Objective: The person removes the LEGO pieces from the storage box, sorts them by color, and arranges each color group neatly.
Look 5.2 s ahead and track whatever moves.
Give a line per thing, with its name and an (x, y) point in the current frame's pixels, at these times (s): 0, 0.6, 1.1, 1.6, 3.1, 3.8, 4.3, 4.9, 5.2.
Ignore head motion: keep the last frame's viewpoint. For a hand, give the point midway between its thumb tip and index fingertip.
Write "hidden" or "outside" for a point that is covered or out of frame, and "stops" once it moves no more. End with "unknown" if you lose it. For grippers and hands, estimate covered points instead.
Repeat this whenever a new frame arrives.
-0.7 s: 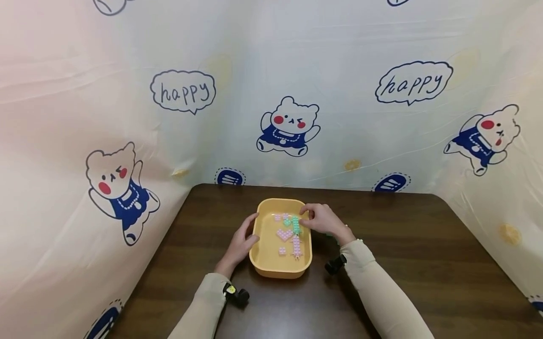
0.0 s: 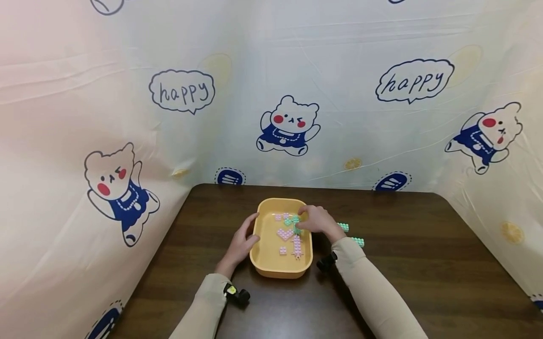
long green LEGO piece with side pegs: (296, 226) (296, 224) (296, 223) (298, 217) (324, 212) (351, 219) (357, 222) stops
right hand: (289, 221) (288, 223) (287, 223) (289, 218) (318, 212) (345, 220) (350, 223) stops

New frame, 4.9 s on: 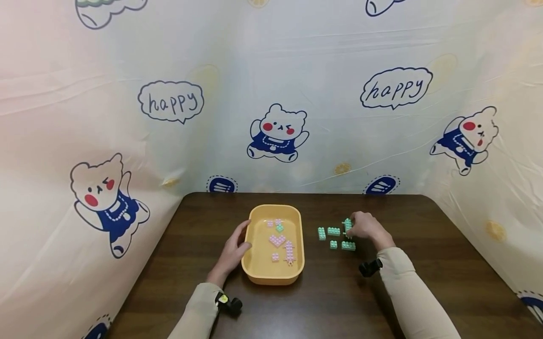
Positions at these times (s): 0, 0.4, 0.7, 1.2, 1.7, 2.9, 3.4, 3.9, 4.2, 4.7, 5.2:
right hand: (342, 228) (342, 230) (341, 231) (340, 232) (340, 232) (284, 214) (270, 218) (272, 228) stops

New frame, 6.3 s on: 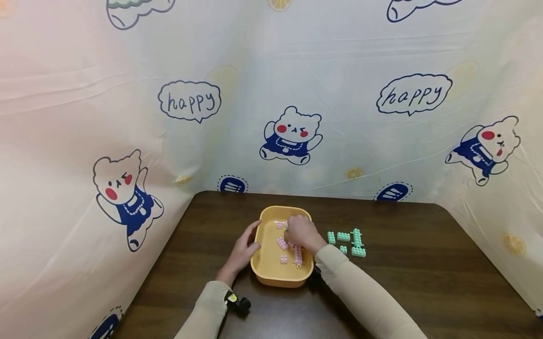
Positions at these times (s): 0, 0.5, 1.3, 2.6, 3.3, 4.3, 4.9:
small green square LEGO brick: hidden (287, 230) (296, 225) (329, 248) (332, 255) stops
right hand: (281, 234) (279, 234) (289, 227) (323, 249) (326, 255) (326, 252) (318, 239)

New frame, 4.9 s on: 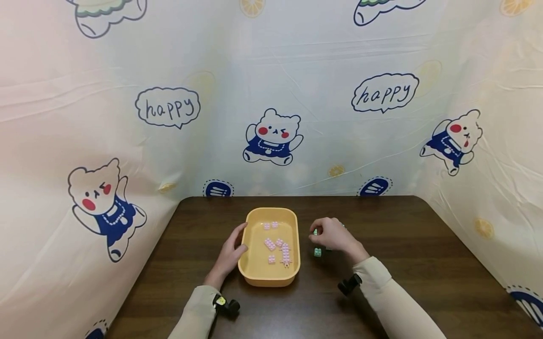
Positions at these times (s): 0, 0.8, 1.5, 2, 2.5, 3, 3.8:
right hand: (302, 236) (271, 234) (259, 239) (256, 239) (255, 242) (256, 245) (259, 248)

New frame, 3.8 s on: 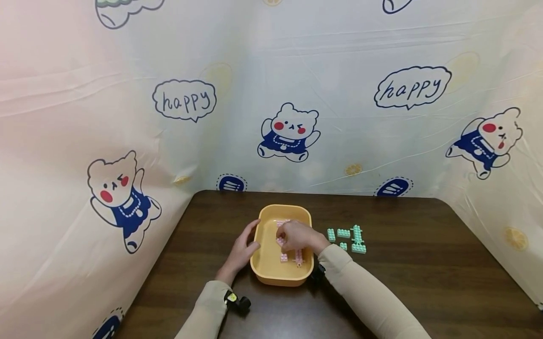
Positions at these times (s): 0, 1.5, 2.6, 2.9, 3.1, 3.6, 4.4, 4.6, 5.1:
pink rectangular LEGO brick: (280, 241) (279, 240) (299, 231) (311, 230) (318, 234) (331, 247) (335, 269) stops
right hand: (272, 246) (269, 243) (289, 234) (300, 234) (307, 237) (322, 251) (325, 273) stops

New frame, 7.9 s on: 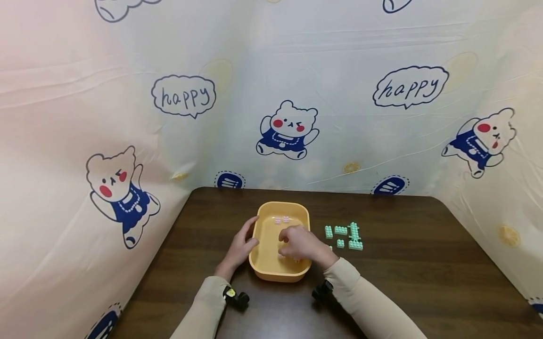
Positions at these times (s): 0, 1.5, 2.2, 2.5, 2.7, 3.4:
small pink square LEGO brick: hidden hidden (281, 251) (281, 248) (281, 245) (293, 239)
right hand: (272, 247) (275, 254) (274, 252) (272, 249) (272, 247) (283, 242)

